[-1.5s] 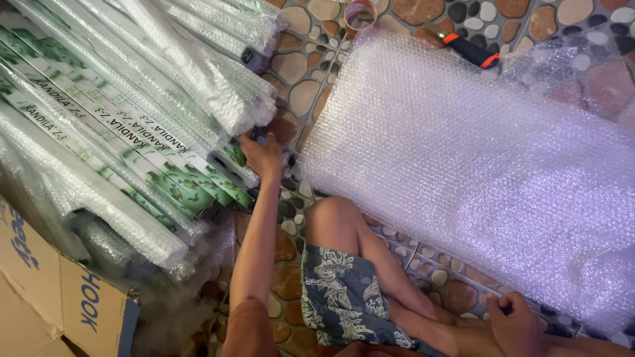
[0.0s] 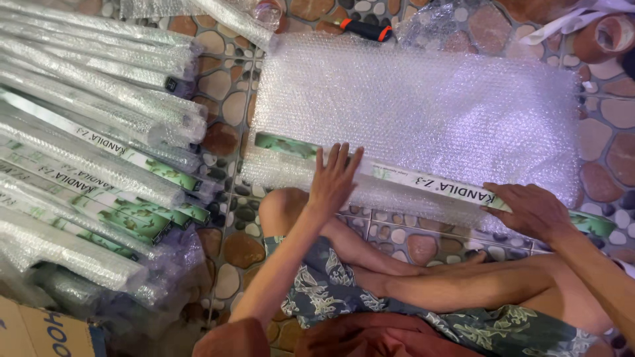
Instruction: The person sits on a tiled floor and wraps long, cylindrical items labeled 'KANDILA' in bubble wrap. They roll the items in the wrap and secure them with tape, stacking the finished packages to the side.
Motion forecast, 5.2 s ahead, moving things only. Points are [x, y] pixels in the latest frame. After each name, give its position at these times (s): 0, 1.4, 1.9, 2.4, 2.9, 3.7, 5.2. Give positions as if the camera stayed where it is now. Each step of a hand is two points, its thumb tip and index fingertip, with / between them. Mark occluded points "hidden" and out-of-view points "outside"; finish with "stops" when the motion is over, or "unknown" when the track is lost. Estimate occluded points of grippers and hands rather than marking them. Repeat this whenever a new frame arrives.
long green and white KANDILA box: [429, 183] [397, 166] [404, 163] [401, 166] [403, 164] [395, 169] [405, 111]
bubble wrap sheet: [417, 134] [399, 130] [406, 124] [406, 121] [408, 115] [413, 119] [393, 110]
left hand: [364, 186]/[361, 152] [339, 168]/[342, 152] [394, 184]/[377, 156] [372, 158]/[372, 156] [371, 154]/[372, 151] [261, 130]/[259, 126] [435, 116]/[423, 102]
right hand: [483, 212]/[480, 187] [447, 214]/[446, 212] [457, 175]/[458, 176] [517, 204]/[536, 194] [532, 197]/[537, 181] [532, 198]/[543, 180] [428, 113]/[455, 94]

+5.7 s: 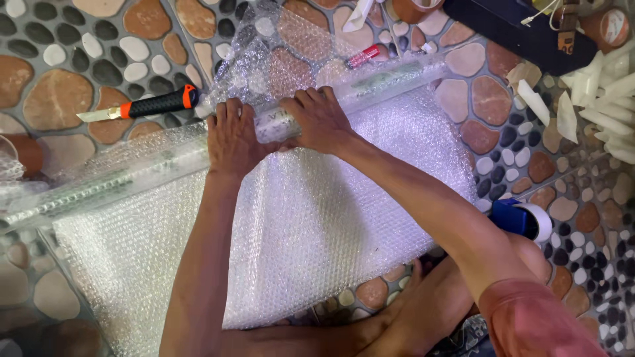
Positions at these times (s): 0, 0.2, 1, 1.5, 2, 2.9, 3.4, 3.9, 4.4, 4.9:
long green and white KANDILA box: [243, 134] [240, 144] [328, 313] [366, 327] [380, 333] [345, 332] [369, 327] [371, 320] [392, 325] [372, 305]
bubble wrap sheet: [243, 134] [240, 144] [328, 313] [366, 327] [380, 333] [345, 332] [369, 327] [371, 320] [392, 325] [372, 305]
left hand: [279, 147]/[247, 117] [264, 164]/[246, 130] outside/[324, 349] outside outside outside outside outside outside outside/[355, 341]
right hand: [277, 150]/[280, 103] [277, 156]/[282, 120] [565, 254]/[572, 246] [530, 263]/[528, 253] [520, 269]/[518, 273] [557, 278]/[565, 276] [524, 265]/[524, 260] [540, 292]/[544, 297] outside/[412, 324] [534, 286]/[538, 269]

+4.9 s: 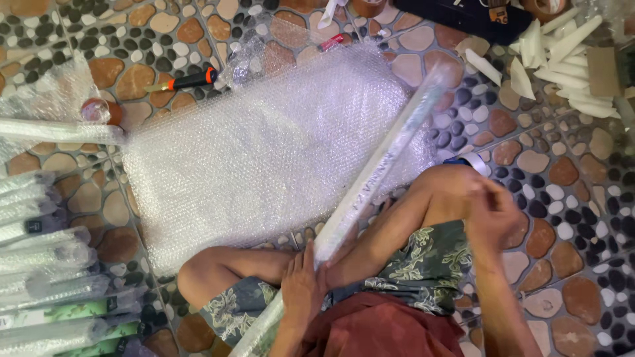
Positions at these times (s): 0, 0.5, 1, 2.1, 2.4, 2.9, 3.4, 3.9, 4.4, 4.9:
long green and white KANDILA box: [337, 226] [331, 229] [333, 224] [314, 164] [100, 224] [31, 146] [49, 157] stops
bubble wrap sheet: [337, 226] [331, 229] [333, 224] [314, 164] [100, 224] [31, 146] [49, 157] stops
small red lighter: [332, 42] [332, 42] [332, 42] [332, 42] [332, 42] [332, 42] [332, 42] [332, 41] outside hidden
left hand: [330, 262]/[314, 238] [318, 261]/[310, 246] [310, 261]/[312, 257] [284, 299]/[269, 269] [157, 251]/[114, 252] [122, 167]/[80, 173] [227, 189]/[196, 179] [220, 183]/[191, 175] stops
right hand: [461, 191]/[464, 177] [493, 204]/[492, 205] [506, 228]/[514, 234] [358, 227]/[361, 222] [354, 231]/[355, 226] [350, 227]/[353, 223] [338, 177]/[342, 163] [346, 35]/[337, 26] outside [336, 172]/[333, 156]

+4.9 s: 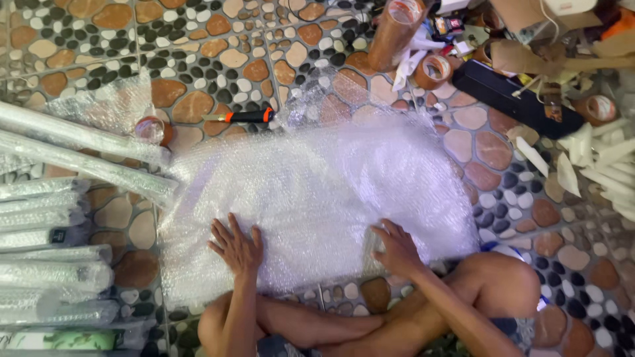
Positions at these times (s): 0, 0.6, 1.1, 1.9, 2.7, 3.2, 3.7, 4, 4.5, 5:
long green and white KANDILA box: outside outside outside [40, 336] [315, 257] [316, 239] [323, 237] [318, 243] [323, 238] [316, 243]
bubble wrap sheet: [316, 208] [316, 208] [316, 208] [316, 208] [316, 208] [316, 208] [324, 204] [313, 201] [313, 192] [317, 190]
left hand: [257, 230]/[230, 216] [442, 336]/[439, 333] unknown
right hand: [376, 238]/[374, 220] [376, 225]/[375, 210] [377, 253]/[374, 245] [294, 313]/[294, 297] [379, 250]/[381, 230] [372, 271]/[369, 256] [374, 258]/[374, 256] [372, 230]/[372, 229] [416, 230]/[420, 215] [411, 227]/[406, 213]

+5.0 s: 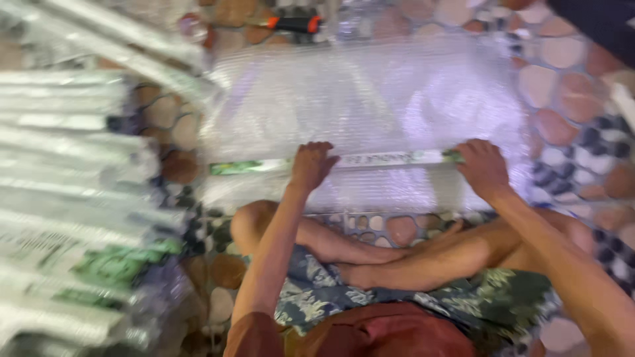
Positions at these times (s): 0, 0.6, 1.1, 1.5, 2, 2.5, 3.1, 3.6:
long green and white KANDILA box: [352, 160] [338, 157] [340, 159] [341, 151] [346, 97] [345, 74] [383, 211] [413, 276]
bubble wrap sheet: [362, 109] [363, 108] [360, 109] [358, 109] [346, 88] [340, 85] [370, 211] [409, 276]
left hand: [329, 156]/[325, 150] [206, 159]/[199, 154] [352, 177]/[332, 157] [358, 171]/[340, 151] [372, 129]/[356, 102] [355, 108]/[351, 79] [317, 228]/[325, 205] [389, 316]/[389, 277]
right hand: [456, 168]/[454, 151] [460, 168]/[466, 148] [449, 172]/[465, 155] [447, 168]/[452, 150] [381, 89]/[403, 69] [375, 97]/[384, 70] [453, 200]/[443, 177] [606, 273]/[629, 267]

